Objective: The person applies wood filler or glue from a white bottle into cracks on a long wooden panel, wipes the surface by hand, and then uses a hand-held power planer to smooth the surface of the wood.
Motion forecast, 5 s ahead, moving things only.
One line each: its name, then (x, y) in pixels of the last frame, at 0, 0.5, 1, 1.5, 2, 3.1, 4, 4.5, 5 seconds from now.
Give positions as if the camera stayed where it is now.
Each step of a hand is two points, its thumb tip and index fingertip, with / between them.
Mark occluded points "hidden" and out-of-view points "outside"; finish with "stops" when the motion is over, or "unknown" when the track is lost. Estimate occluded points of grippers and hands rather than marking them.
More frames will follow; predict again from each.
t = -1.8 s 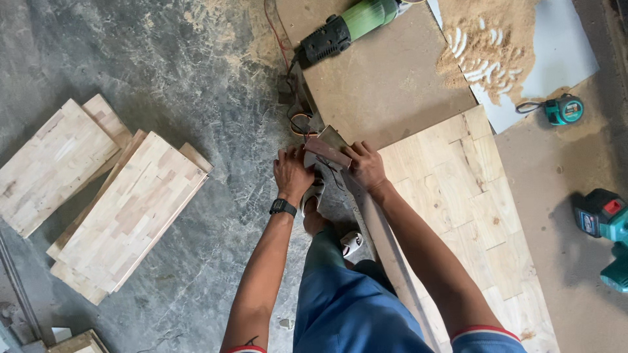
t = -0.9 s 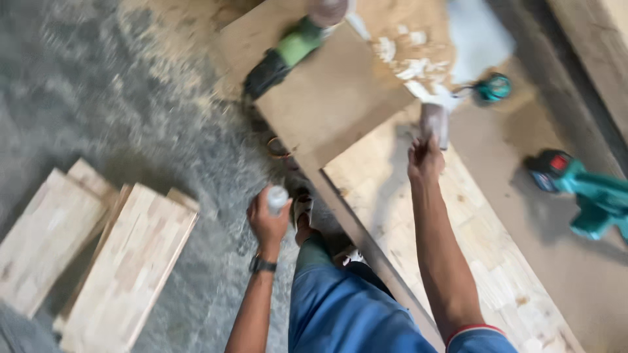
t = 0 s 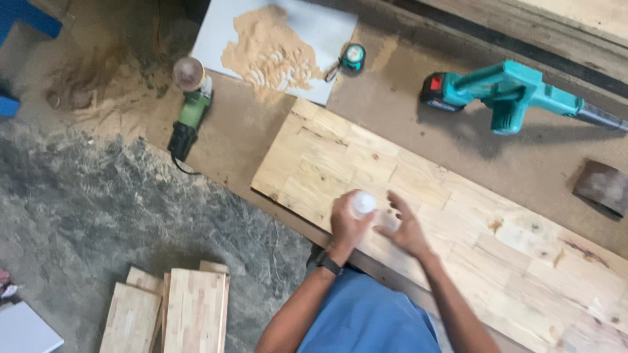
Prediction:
white glue bottle: (363, 204) (396, 198) (420, 242) (438, 276) (471, 310) (492, 289) (520, 323) outside outside
left hand: (377, 214)/(359, 193) (277, 105)/(279, 100) (270, 75)/(273, 74) (292, 72)/(300, 70) (503, 228)/(500, 226) (546, 251)/(542, 248) (515, 262)/(518, 261) (528, 250)/(517, 243) outside
right hand: (383, 223)/(395, 190) (372, 196)/(409, 196) (402, 229)/(423, 236) (428, 258)/(443, 275) (458, 291)/(478, 305) (482, 280)/(496, 290) (510, 309)/(519, 322) outside (506, 347)/outside

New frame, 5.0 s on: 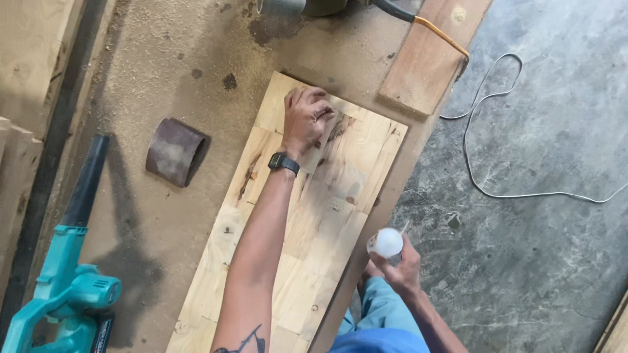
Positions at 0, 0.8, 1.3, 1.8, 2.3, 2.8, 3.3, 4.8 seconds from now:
white glue bottle: (388, 244) (385, 237) (382, 234) (380, 225) (375, 211) (366, 216) (365, 215) (363, 203)
left hand: (333, 114)/(329, 113) (326, 110)/(329, 96) (333, 121)/(330, 100) (335, 111)/(337, 98) (337, 122)/(341, 96) (331, 115)/(341, 95) (342, 103)/(341, 91) (279, 110)/(293, 85)
right hand: (373, 253)/(384, 235) (373, 249)/(381, 228) (370, 245)/(378, 225) (369, 236)/(377, 216) (362, 220)/(372, 201) (356, 226)/(364, 207) (355, 225)/(364, 206) (353, 216)/(367, 199)

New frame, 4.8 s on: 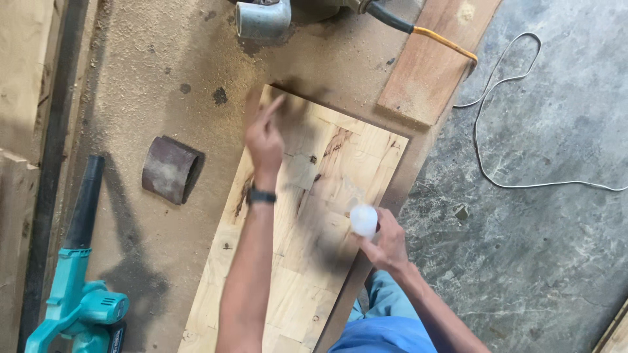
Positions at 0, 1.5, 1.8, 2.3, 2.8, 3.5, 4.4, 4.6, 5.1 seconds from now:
white glue bottle: (363, 220) (360, 156) (359, 156) (362, 156) (369, 159) (374, 164) (387, 170) (391, 174) (344, 260)
left hand: (273, 128)/(287, 102) (320, 246)/(308, 228) (322, 246)/(308, 228) (322, 245)/(308, 228) (322, 244)/(308, 228) (322, 243)/(308, 228) (322, 241)/(308, 226) (322, 240)/(307, 226) (288, 306)/(283, 296)
right hand: (353, 234)/(367, 214) (352, 172)/(366, 154) (353, 171)/(367, 154) (356, 171)/(368, 154) (362, 174)/(373, 157) (367, 182)/(378, 166) (379, 185)/(393, 169) (382, 188)/(396, 172) (335, 270)/(345, 242)

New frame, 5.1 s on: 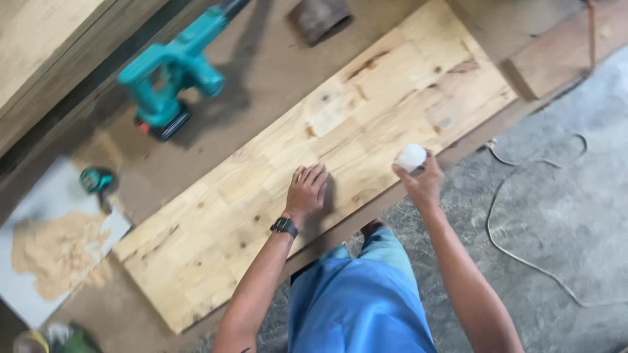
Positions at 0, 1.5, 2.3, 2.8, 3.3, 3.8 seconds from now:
white glue bottle: (411, 159) (331, 164) (331, 164) (335, 164) (358, 153) (365, 152)
left hand: (329, 184)/(330, 173) (65, 348)/(73, 337) (94, 252)/(93, 255) (119, 243)/(118, 240) (356, 99)/(352, 105) (451, 57)/(449, 54)
right hand: (394, 167)/(416, 149) (177, 306)/(164, 294) (273, 238)/(276, 228) (314, 178)/(355, 164) (344, 157)/(359, 142) (349, 157)/(362, 142)

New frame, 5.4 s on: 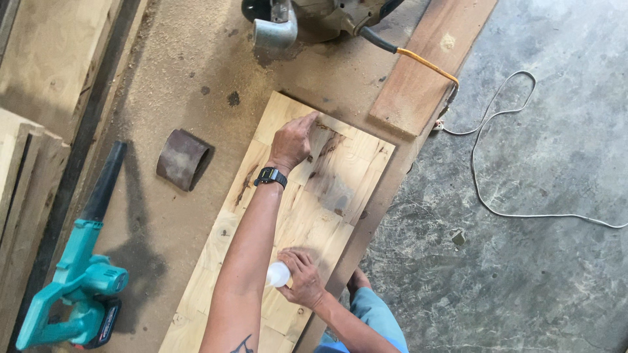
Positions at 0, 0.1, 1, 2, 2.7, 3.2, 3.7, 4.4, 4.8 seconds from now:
white glue bottle: (278, 275) (276, 274) (221, 347) outside (230, 350) outside outside stops
left hand: (302, 130)/(315, 112) (300, 126)/(305, 110) outside outside outside outside (192, 305)/(187, 307) (185, 307)/(184, 309) (193, 304)/(190, 301)
right hand: (272, 280)/(278, 256) (272, 281)/(278, 256) (216, 349)/(225, 327) outside/(120, 338) (233, 342)/(237, 330) (241, 347)/(254, 335) outside stops

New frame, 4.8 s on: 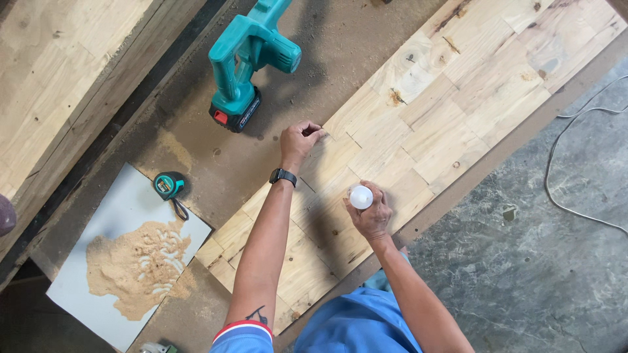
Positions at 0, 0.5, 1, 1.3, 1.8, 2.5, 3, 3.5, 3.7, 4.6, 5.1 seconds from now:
white glue bottle: (360, 197) (360, 197) (361, 185) (355, 176) (353, 171) (353, 169) (352, 169) (321, 173) (284, 172) (233, 166) (233, 166)
left hand: (324, 133)/(321, 130) (326, 128)/(321, 129) (294, 144)/(298, 144) (254, 266)/(251, 260) (248, 301)/(236, 295) (248, 301)/(236, 294) (247, 300)/(236, 293) (227, 289)/(231, 286) (186, 273)/(185, 272) (194, 259)/(193, 257) (318, 133)/(315, 136)
right hand: (347, 198)/(366, 186) (347, 198)/(366, 185) (351, 196)/(368, 179) (349, 190)/(364, 175) (345, 179)/(363, 165) (345, 176)/(363, 163) (343, 176)/(361, 162) (315, 182)/(325, 155) (281, 179)/(288, 154) (363, 155)/(381, 134) (419, 156)/(427, 144)

